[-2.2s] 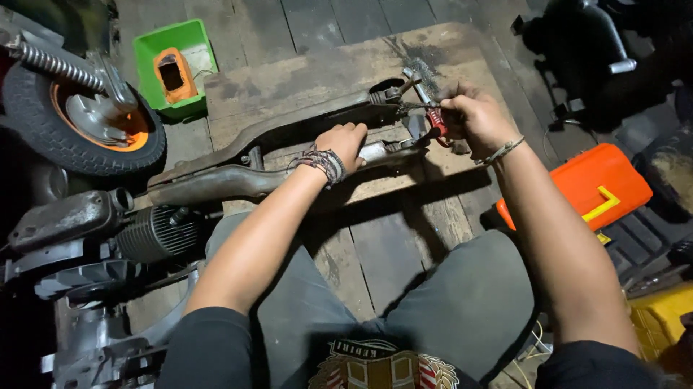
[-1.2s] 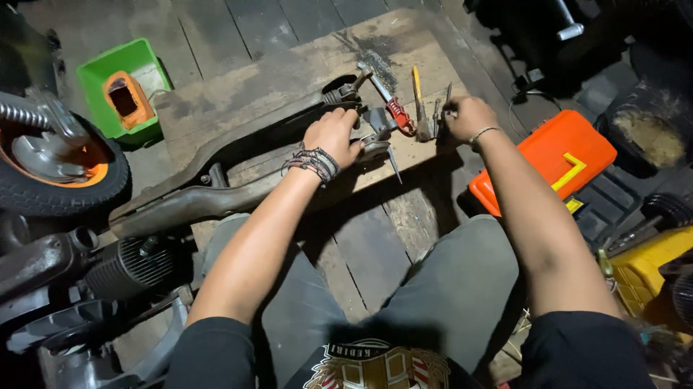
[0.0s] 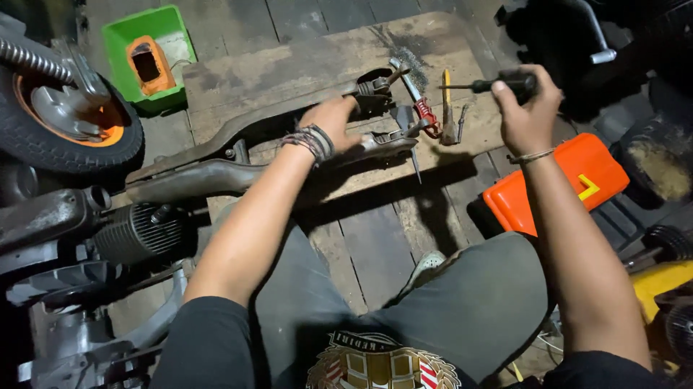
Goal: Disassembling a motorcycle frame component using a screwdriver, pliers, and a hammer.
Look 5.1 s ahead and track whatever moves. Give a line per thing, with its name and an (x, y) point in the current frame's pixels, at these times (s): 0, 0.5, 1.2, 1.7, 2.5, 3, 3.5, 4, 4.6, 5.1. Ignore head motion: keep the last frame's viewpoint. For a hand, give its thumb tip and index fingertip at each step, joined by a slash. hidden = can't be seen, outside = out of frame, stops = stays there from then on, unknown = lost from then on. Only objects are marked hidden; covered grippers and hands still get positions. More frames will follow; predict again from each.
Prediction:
black-handled screwdriver: (493, 85) (426, 118) (420, 114) (415, 114) (417, 117) (395, 132) (398, 122) (387, 131) (397, 123) (472, 69)
left hand: (358, 137)/(348, 112) (363, 163)/(356, 135) (366, 162)/(359, 135) (364, 161)/(358, 134) (364, 162)/(357, 137) (364, 162)/(358, 135) (363, 160)/(357, 135) (363, 162)/(357, 136) (363, 163)/(358, 135) (362, 160)/(359, 129)
right hand: (501, 86)/(509, 74) (428, 120)/(433, 104) (416, 119)/(417, 104) (408, 122)/(413, 108) (411, 124)/(415, 111) (390, 143)/(395, 124) (391, 130)/(392, 116) (380, 144)/(386, 120) (392, 135)/(389, 114) (463, 75)/(470, 58)

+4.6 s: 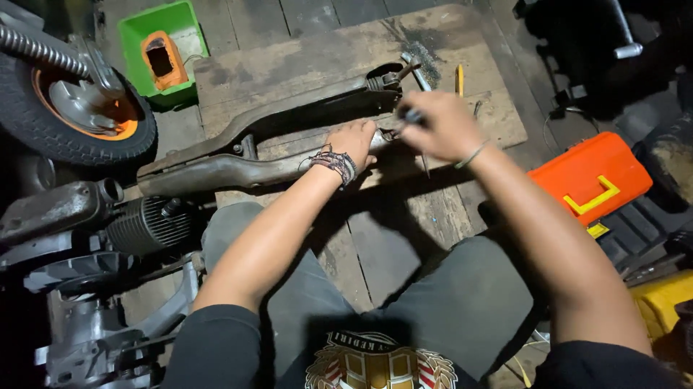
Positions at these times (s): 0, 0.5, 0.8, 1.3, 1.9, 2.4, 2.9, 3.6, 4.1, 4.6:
black-handled screwdriver: (407, 119) (486, 62) (494, 60) (449, 58) (467, 52) (500, 85) (439, 116) (467, 92) (439, 64) (434, 62)
left hand: (373, 159)/(367, 131) (372, 156)/(369, 124) (377, 156)/(369, 128) (388, 149)/(372, 128) (389, 151)/(374, 128) (388, 149)/(373, 128) (383, 157)/(364, 136) (388, 155)/(369, 134) (363, 110)/(348, 78) (359, 110)/(352, 77)
right hand: (402, 131)/(399, 110) (477, 69)/(484, 51) (484, 70)/(492, 46) (446, 64)/(455, 50) (463, 64)/(471, 46) (491, 77)/(499, 81) (428, 122)/(449, 133) (449, 88)/(463, 101) (431, 72)/(444, 77) (431, 73)/(441, 76)

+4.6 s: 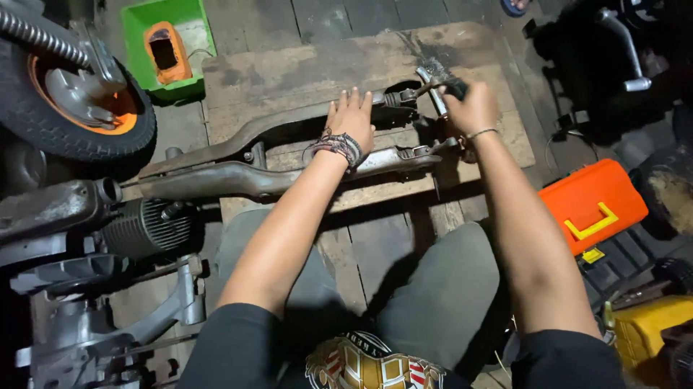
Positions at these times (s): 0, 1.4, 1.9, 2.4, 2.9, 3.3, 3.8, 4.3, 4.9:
black-handled screwdriver: (449, 85) (485, 161) (515, 172) (529, 183) (495, 179) (456, 168) (443, 189) (412, 200) (404, 200)
left hand: (372, 127)/(367, 94) (361, 151)/(348, 127) (369, 162)/(360, 139) (398, 180)/(392, 156) (369, 175)/(371, 155) (343, 167)/(345, 155) (340, 176)/(342, 162) (373, 166)/(373, 146) (373, 165)/(370, 156)
right hand: (446, 95)/(455, 99) (473, 176)/(484, 164) (500, 183)/(515, 173) (509, 188)/(514, 177) (484, 184)/(495, 172) (451, 169)/(457, 158) (437, 197)/(439, 181) (431, 226)/(410, 205) (416, 235)/(399, 193)

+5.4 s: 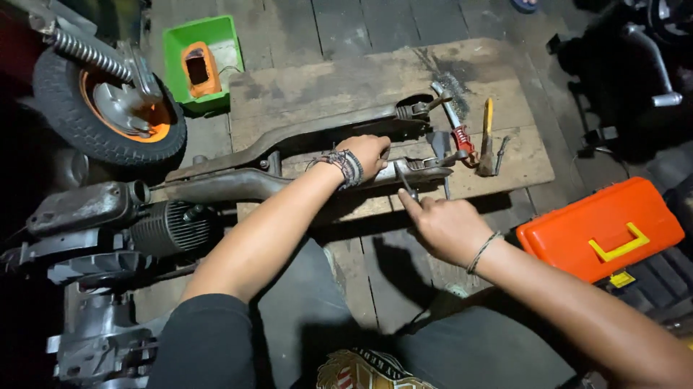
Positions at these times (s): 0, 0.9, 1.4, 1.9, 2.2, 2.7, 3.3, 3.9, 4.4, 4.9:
left hand: (384, 162)/(385, 150) (383, 161)/(386, 147) (382, 160)/(384, 147) (381, 161)/(384, 150) (380, 163)/(384, 147) (381, 161)/(385, 147) (379, 159)/(384, 148) (377, 163)/(379, 146) (377, 175)/(375, 152) (371, 175)/(370, 153)
right hand: (424, 229)/(408, 189) (429, 239)/(413, 197) (424, 236)/(413, 194) (425, 233)/(412, 192) (426, 227)/(410, 188) (434, 224)/(414, 186) (439, 221)/(412, 194) (439, 225)/(415, 191) (430, 226)/(413, 187) (430, 221)/(413, 188)

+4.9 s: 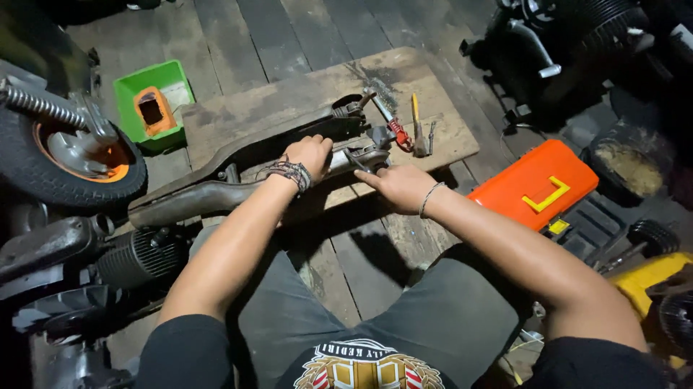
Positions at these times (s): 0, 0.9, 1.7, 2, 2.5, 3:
black-handled screwdriver: (361, 166) (360, 164) (357, 160) (339, 151) (303, 97) (305, 123)
left hand: (327, 170)/(322, 150) (325, 168)/(327, 147) (325, 178)/(321, 147) (316, 168)/(307, 146) (297, 153)/(278, 131) (286, 156)/(271, 139)
right hand: (382, 197)/(362, 171) (391, 195)/(361, 169) (374, 188)/(355, 163) (358, 177)/(351, 164) (310, 125)/(300, 103) (317, 152)/(304, 129)

